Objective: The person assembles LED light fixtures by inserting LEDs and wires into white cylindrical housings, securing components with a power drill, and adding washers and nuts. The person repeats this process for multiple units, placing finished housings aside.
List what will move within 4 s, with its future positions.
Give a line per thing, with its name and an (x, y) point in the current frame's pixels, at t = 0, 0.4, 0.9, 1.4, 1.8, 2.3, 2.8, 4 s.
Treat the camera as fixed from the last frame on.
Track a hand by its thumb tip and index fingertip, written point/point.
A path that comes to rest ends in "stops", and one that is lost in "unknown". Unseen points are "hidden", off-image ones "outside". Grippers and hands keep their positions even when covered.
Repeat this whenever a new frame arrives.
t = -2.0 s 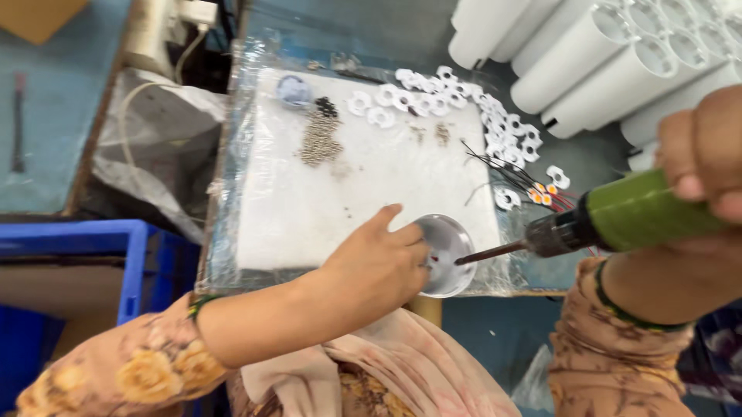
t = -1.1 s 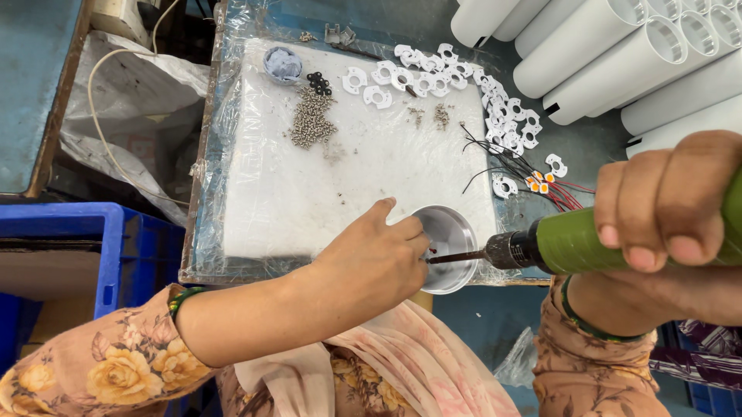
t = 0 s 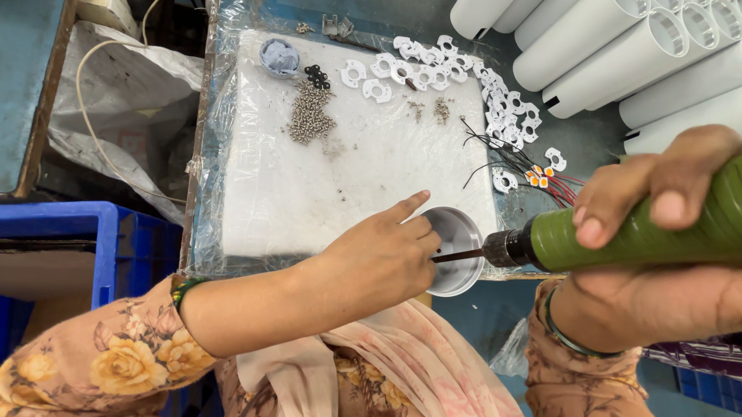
green electric screwdriver: (591, 237) (581, 270) (578, 271) (570, 274) (734, 188) (640, 66) (624, 76) (639, 114)
white cylindrical housing with LED: (446, 251) (446, 259) (446, 258) (448, 254) (440, 245) (439, 256) (430, 251) (436, 250)
left hand: (402, 274)/(396, 276) (404, 277)/(392, 279) (407, 277)/(394, 277) (409, 269)/(395, 273) (391, 260)/(393, 263) (402, 258)/(448, 225) (389, 302)/(440, 220) (404, 273)/(428, 229)
right hand: outside/(666, 244) (600, 304)/(676, 301) (599, 319)/(664, 315) (609, 311)/(653, 292) outside (582, 78)/(607, 41) (581, 80)/(596, 36) (614, 110)/(632, 72)

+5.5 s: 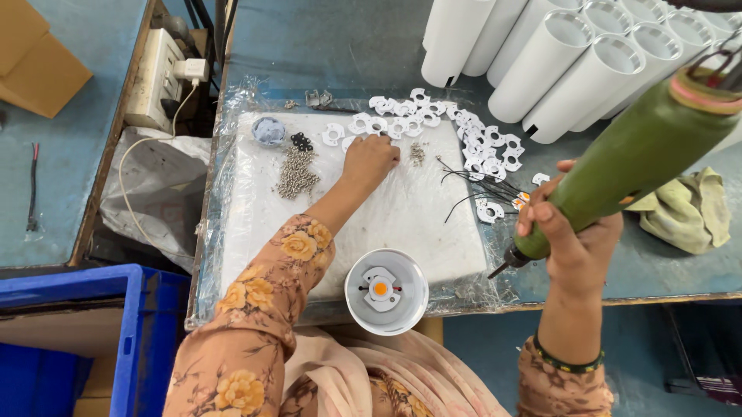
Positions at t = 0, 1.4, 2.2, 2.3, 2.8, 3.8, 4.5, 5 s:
green electric screwdriver: (620, 168) (534, 159) (538, 173) (537, 173) (540, 174) (543, 170) (536, 170) (543, 173)
left hand: (397, 162)/(395, 160) (360, 274)/(358, 277) (347, 272)/(354, 281) (344, 272)/(353, 279) (344, 272)/(355, 276) (379, 344)/(366, 287) (350, 351)/(363, 290) (359, 328)/(362, 289)
right hand: (543, 205)/(564, 172) (474, 206)/(490, 174) (477, 212)/(492, 182) (477, 211)/(492, 181) (478, 213)/(496, 184) (486, 211)/(501, 180) (484, 210)/(497, 180) (499, 199)/(510, 165)

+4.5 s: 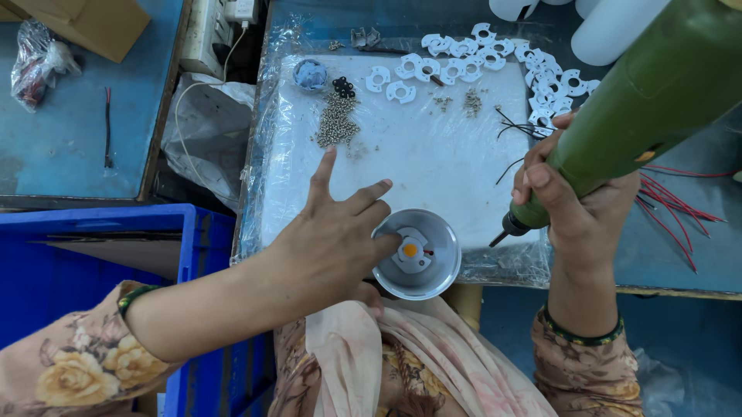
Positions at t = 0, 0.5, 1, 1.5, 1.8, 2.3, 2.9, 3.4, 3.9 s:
green electric screwdriver: (614, 118) (623, 120) (711, 206) (538, 151) (550, 148) (546, 152) (489, 122) (502, 173) (513, 144)
white cylindrical housing with LED: (416, 254) (422, 248) (428, 250) (430, 247) (431, 247) (432, 248) (432, 250) (433, 241) (432, 237)
left hand: (371, 306)/(390, 247) (382, 285)/(388, 246) (402, 306)/(426, 216) (419, 300)/(433, 215) (419, 299)/(431, 213) (420, 303)/(430, 214) (430, 311)/(424, 198) (439, 292)/(427, 191) (437, 291)/(426, 188)
right hand: (536, 167)/(559, 131) (556, 153)/(578, 110) outside (602, 127)/(586, 57) (605, 138)/(595, 78) (569, 151)/(584, 90) (503, 182)/(448, 89) (457, 204)/(461, 129) (458, 185)/(479, 111)

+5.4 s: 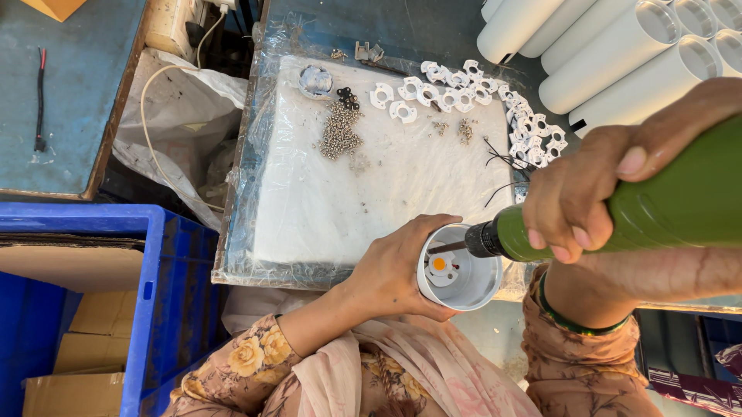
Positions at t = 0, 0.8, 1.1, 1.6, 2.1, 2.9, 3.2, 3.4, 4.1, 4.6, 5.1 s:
green electric screwdriver: (632, 208) (627, 205) (625, 212) (615, 233) (723, 214) (630, 275) (631, 274) (632, 274) (621, 281) (618, 288) (615, 288)
right hand: outside/(642, 168) outside/(617, 158) outside/(625, 171) outside/(632, 191) (730, 273)/(716, 223) (645, 311)/(721, 284) (649, 316)/(722, 290) (645, 322)/(725, 289) (642, 317)/(697, 299) (641, 325)/(702, 305) (694, 310)/(692, 302)

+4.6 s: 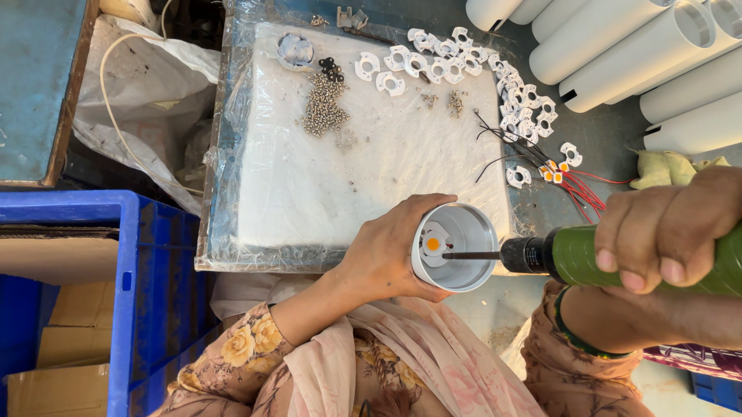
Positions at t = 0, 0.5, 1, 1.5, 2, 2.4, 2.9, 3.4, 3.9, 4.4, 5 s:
green electric screwdriver: (614, 256) (611, 257) (600, 270) (591, 257) (592, 246) (609, 237) (618, 247) (619, 243) outside outside outside
white cylindrical housing with LED: (454, 247) (456, 248) (459, 249) (459, 249) (457, 247) (454, 240) (452, 240) (450, 238) (442, 233) (409, 232) (364, 185)
left hand: (451, 294)/(449, 199) (451, 296)/(449, 200) (452, 296)/(451, 196) (453, 294)/(449, 194) (453, 292)/(450, 196) (453, 289)/(448, 196) (451, 290)/(446, 195) (452, 288)/(446, 193) (443, 282)/(439, 190) (426, 279)/(415, 186) (368, 181)/(345, 105)
right hand: (637, 292)/(697, 270) (690, 275)/(687, 267) (668, 307)/(687, 305) (648, 294)/(681, 285) (631, 276)/(674, 263) (677, 233)/(663, 228) outside/(705, 202) outside/(691, 204) outside outside (473, 153)/(467, 140)

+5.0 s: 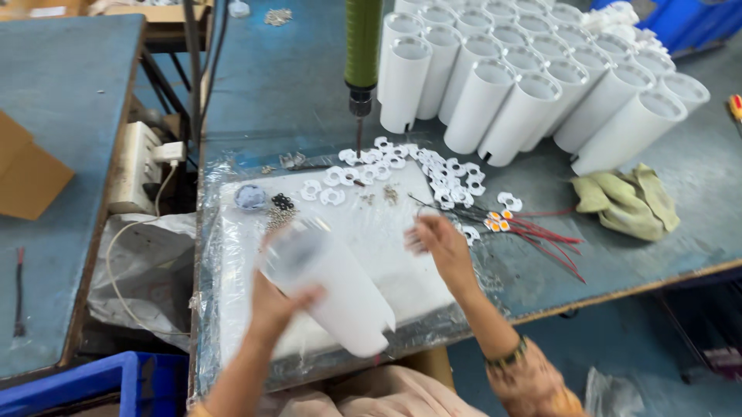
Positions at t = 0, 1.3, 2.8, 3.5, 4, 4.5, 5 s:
white cylindrical housing with LED: (328, 287) (303, 53) hidden hidden hidden hidden hidden
empty white cylindrical housing: (627, 134) (627, 134) (390, 264) (380, 275) (385, 276) (387, 279) (381, 277)
left hand: (321, 284)/(294, 228) (271, 71)/(253, 66) (338, 287)/(341, 269) (370, 294)/(369, 288) (363, 294)/(361, 289) (359, 288)/(351, 287) (358, 286)/(351, 280)
right hand: (420, 229)/(415, 219) (391, 282)/(394, 281) (409, 304)/(420, 283) (358, 314)/(386, 255) stops

